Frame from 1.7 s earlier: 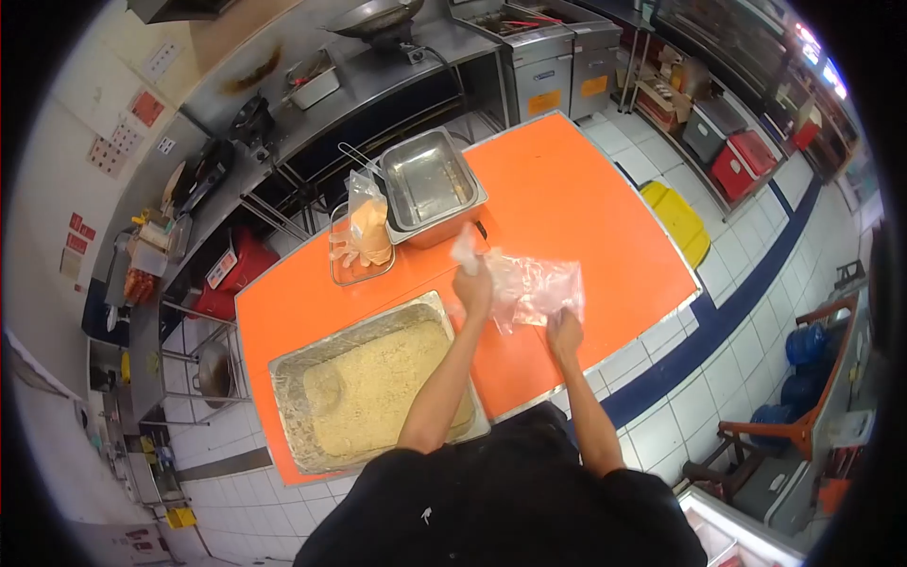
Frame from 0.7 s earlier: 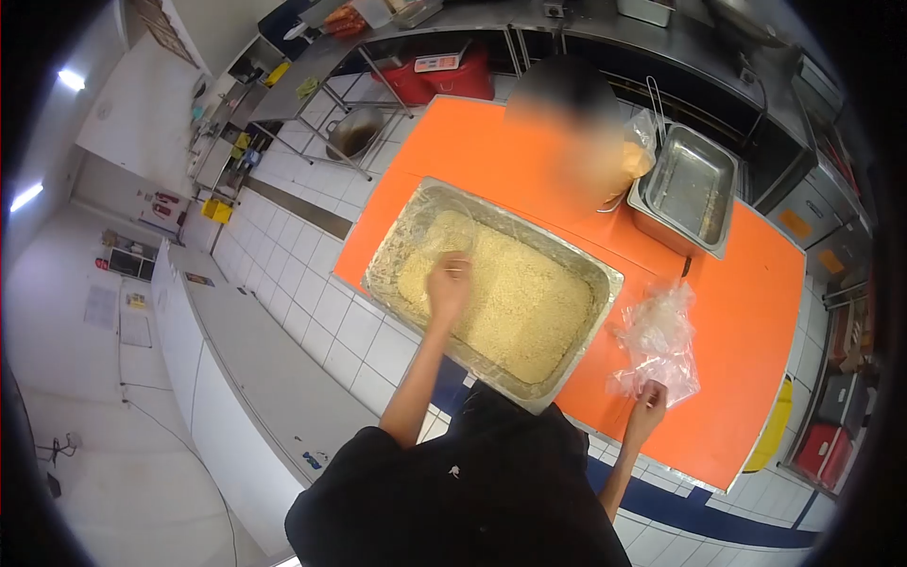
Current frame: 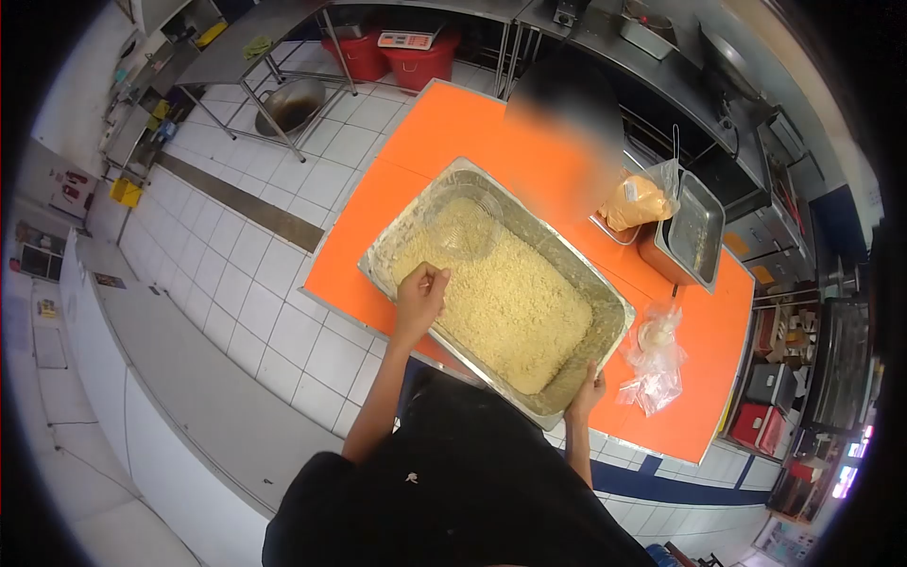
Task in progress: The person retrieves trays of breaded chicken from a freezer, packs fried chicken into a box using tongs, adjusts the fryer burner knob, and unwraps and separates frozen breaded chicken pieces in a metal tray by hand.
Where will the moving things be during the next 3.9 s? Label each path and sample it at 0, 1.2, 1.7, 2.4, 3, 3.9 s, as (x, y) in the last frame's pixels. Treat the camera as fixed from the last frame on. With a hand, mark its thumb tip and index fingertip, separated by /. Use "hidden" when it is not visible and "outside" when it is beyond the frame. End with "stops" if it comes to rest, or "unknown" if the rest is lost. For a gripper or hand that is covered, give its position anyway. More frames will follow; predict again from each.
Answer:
metal tray of breading flour: (496, 293) (451, 180) stops
white chest freezer lid: (198, 397) (198, 397) (311, 488) (288, 485) outside outside
left hand: (444, 272)/(440, 288) (342, 431)/(346, 428) (388, 478)/(388, 451) (419, 465)/(429, 454) outside (486, 458)/(482, 455)
right hand: (592, 363)/(587, 357) (297, 247)/(304, 248) (275, 397)/(284, 402) (274, 393)/(287, 402) outside (379, 467)/(380, 461)

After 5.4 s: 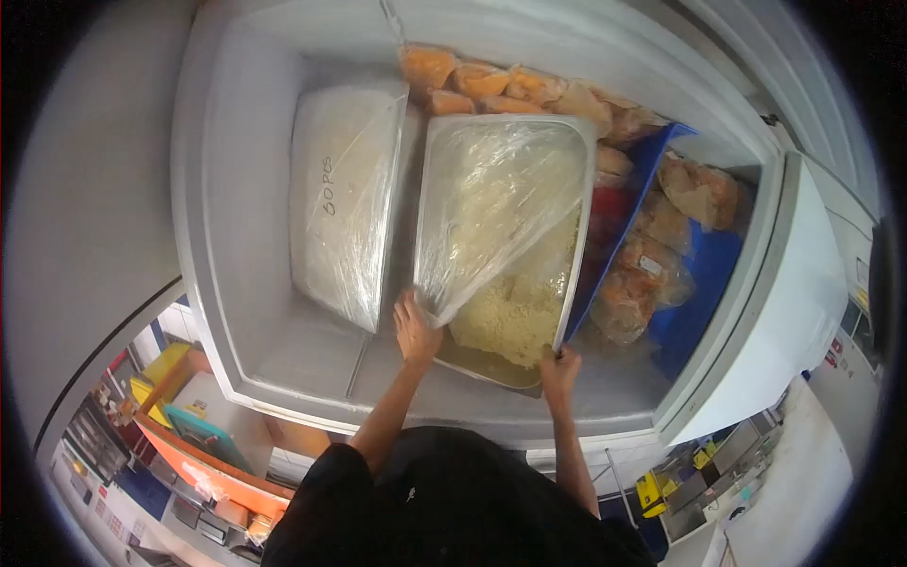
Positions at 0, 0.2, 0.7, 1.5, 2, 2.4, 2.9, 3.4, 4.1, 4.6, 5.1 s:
metal tray of breaded chicken: (502, 248) (512, 260) (526, 455) outside (396, 542) (358, 501) (325, 504) (320, 484) (289, 458) (287, 472) (284, 478)
clear plastic wrap sheet: (496, 206) (500, 197) (531, 290) (280, 421) (328, 454) (315, 464) (297, 476) (336, 545) outside hidden (104, 268)
left hand: (437, 316)/(413, 290) (441, 334)/(415, 310) (416, 497)/(385, 476) outside (481, 555)/(470, 556) (465, 529)/(456, 539) (460, 524)/(447, 531) outside outside unknown
right hand: (548, 348)/(550, 354) (581, 357)/(582, 358) (585, 525)/(583, 519) outside (457, 547)/(445, 535) (378, 469)/(376, 462) (310, 477)/(303, 456) (271, 480)/(264, 455) (244, 423)/(248, 408) (227, 455)/(227, 435) unknown

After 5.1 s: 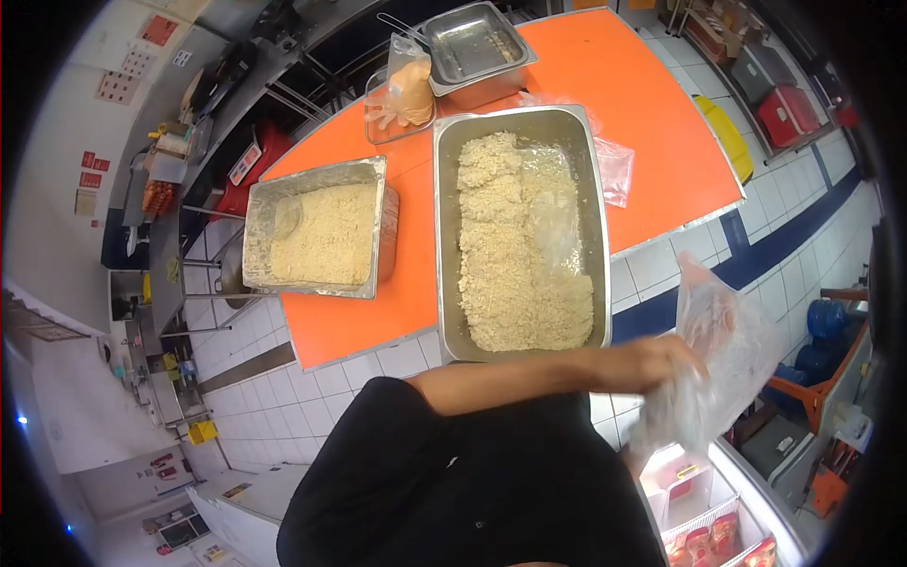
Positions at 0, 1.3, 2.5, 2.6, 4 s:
clear plastic wrap sheet: (709, 361) (802, 335) (798, 227) (782, 165) hidden
yellow trash bin lid: (726, 137) (726, 137) (738, 122) (736, 118) (754, 101)
left hand: (675, 376)/(694, 391) (804, 319)/(803, 324) (764, 108)/(760, 110) (761, 105)/(759, 108) (774, 81)/(771, 83)
right hand: (733, 363)/(739, 321) (802, 353)/(795, 345) (799, 230)/(798, 236) (786, 171)/(782, 175) (810, 201)/(807, 205)

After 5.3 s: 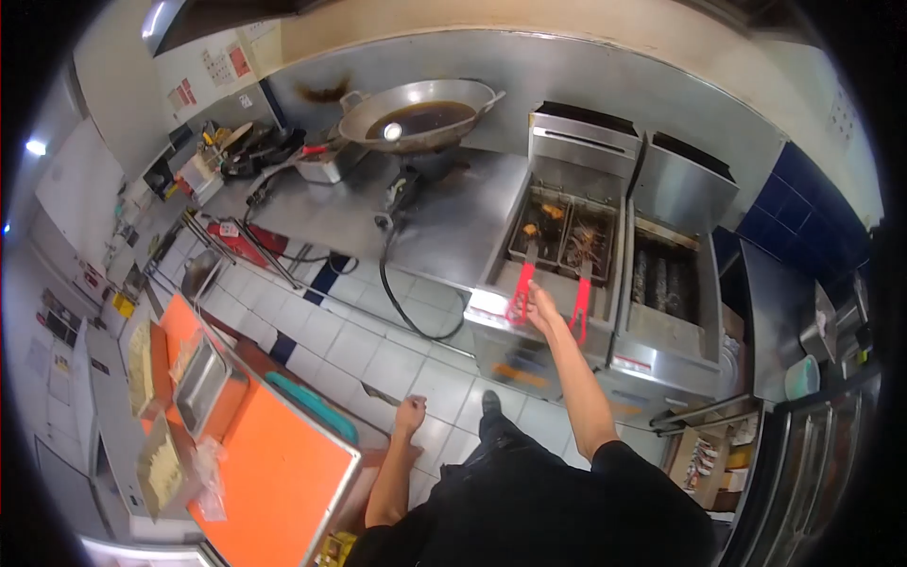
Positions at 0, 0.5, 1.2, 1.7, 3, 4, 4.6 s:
red-handled fryer basket: (539, 234) (545, 150) (491, 135) (496, 166) (551, 192) stops
red-handled metal tongs: (320, 147) (320, 147) (320, 147) (320, 147) (298, 134) (316, 156) (453, 159)
left hand: (423, 398)/(422, 401) (393, 399)/(389, 406) (365, 323)/(363, 325) (324, 305)/(325, 307) (289, 137)/(286, 134) (317, 159)/(309, 162) (427, 154)/(426, 143)
right hand: (527, 282)/(520, 286) (527, 250)/(531, 253) (516, 195)/(519, 199) (524, 214)/(512, 214) (365, 381)/(376, 387) (411, 450)/(411, 453) (543, 486)/(541, 484)

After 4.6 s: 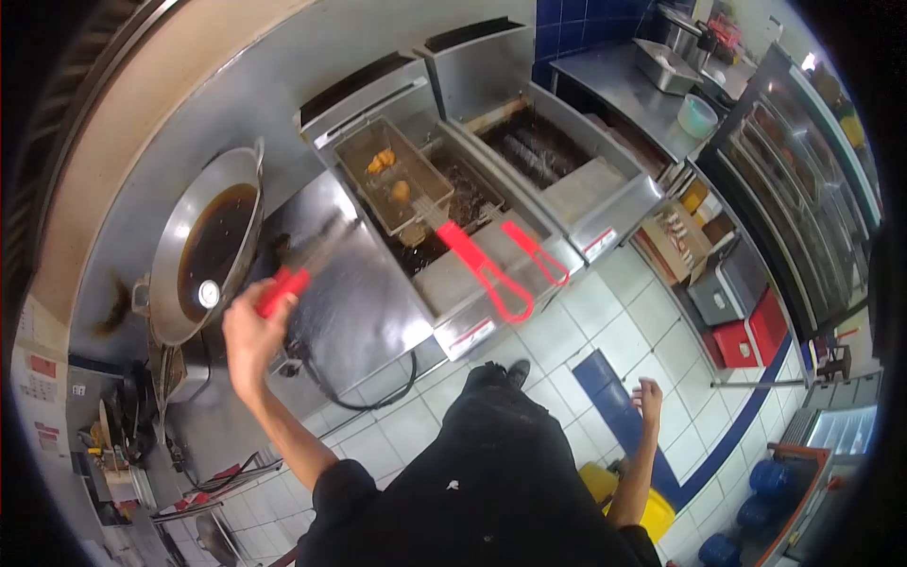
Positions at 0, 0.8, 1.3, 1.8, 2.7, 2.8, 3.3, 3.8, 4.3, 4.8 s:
red-handled metal tongs: (305, 265) (456, 167) (440, 185) hidden hidden hidden (433, 196) (433, 196) (426, 192) (450, 169)
paper takeaway box: hidden hidden hidden hidden hidden hidden (738, 151) (654, 243) (640, 188) (599, 157)
left hand: (286, 299)/(267, 286) (484, 170)/(448, 146) (476, 212)/(457, 194) (658, 113)/(643, 106) (838, 131)/(841, 130) (839, 130)/(841, 128) (735, 144)/(730, 149) (661, 232)/(655, 241) (458, 196)/(439, 180) (463, 151)/(443, 154)
right hand: (643, 383)/(639, 382) (706, 345)/(701, 348) (775, 183)/(771, 178) unknown

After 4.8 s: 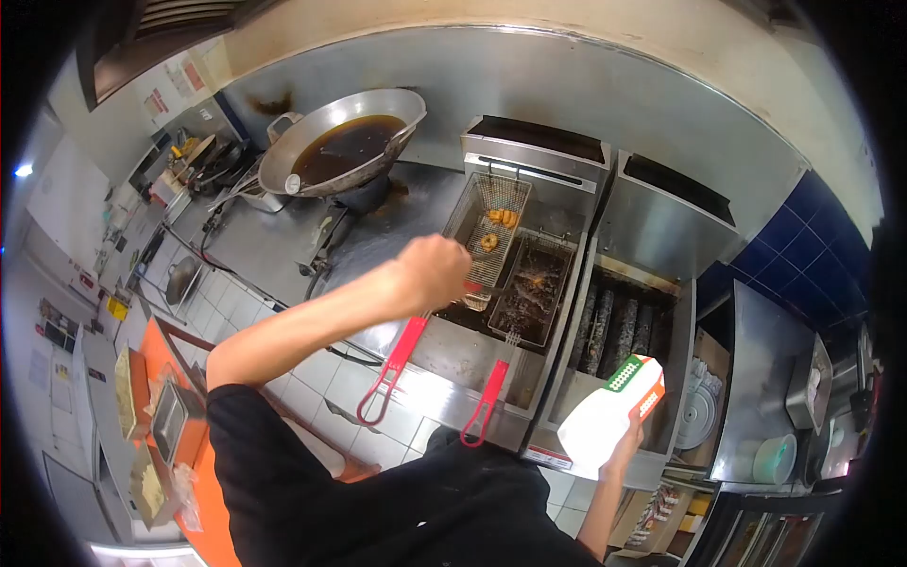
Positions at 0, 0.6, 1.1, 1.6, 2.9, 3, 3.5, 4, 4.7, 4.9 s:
red-handled metal tongs: (471, 286) (462, 237) (437, 252) (456, 208) (467, 210) (474, 215) (439, 218) (427, 241) (452, 304) (473, 293)
paper takeaway box: (612, 411) (581, 365) (552, 308) (558, 324) (567, 341) (570, 347) (565, 344) (552, 347) (619, 482) (628, 510)
fried chicken piece: (489, 242) (492, 241) (529, 275) (569, 350) (574, 365) (578, 372) (566, 368) (558, 369) (593, 474) (595, 496)
fried chicken piece: (495, 215) (495, 215) (495, 215) (495, 214) (570, 343) (573, 351) (563, 345) (545, 351) (586, 453) (589, 475)
fried chicken piece: (507, 218) (507, 218) (507, 218) (507, 218) (502, 216) (507, 216) (508, 233) (532, 374) (573, 475) (576, 497)
left hand: (459, 289)/(444, 275) (445, 237)/(433, 230) (378, 248)/(390, 228) (426, 213)/(420, 204) (440, 211)/(427, 203) (456, 217)/(443, 209) (394, 216)/(401, 202) (373, 245)/(385, 218) (456, 319)/(458, 290) (468, 328)/(485, 297)
right hand: (640, 407)/(623, 402) (611, 376)/(599, 368) (577, 314)/(565, 309) (584, 334)/(574, 321) (591, 354)/(585, 338) (594, 363)/(590, 347) (586, 357)/(580, 348) (580, 364)/(573, 349) (637, 503)/(633, 487) (647, 531)/(642, 515)

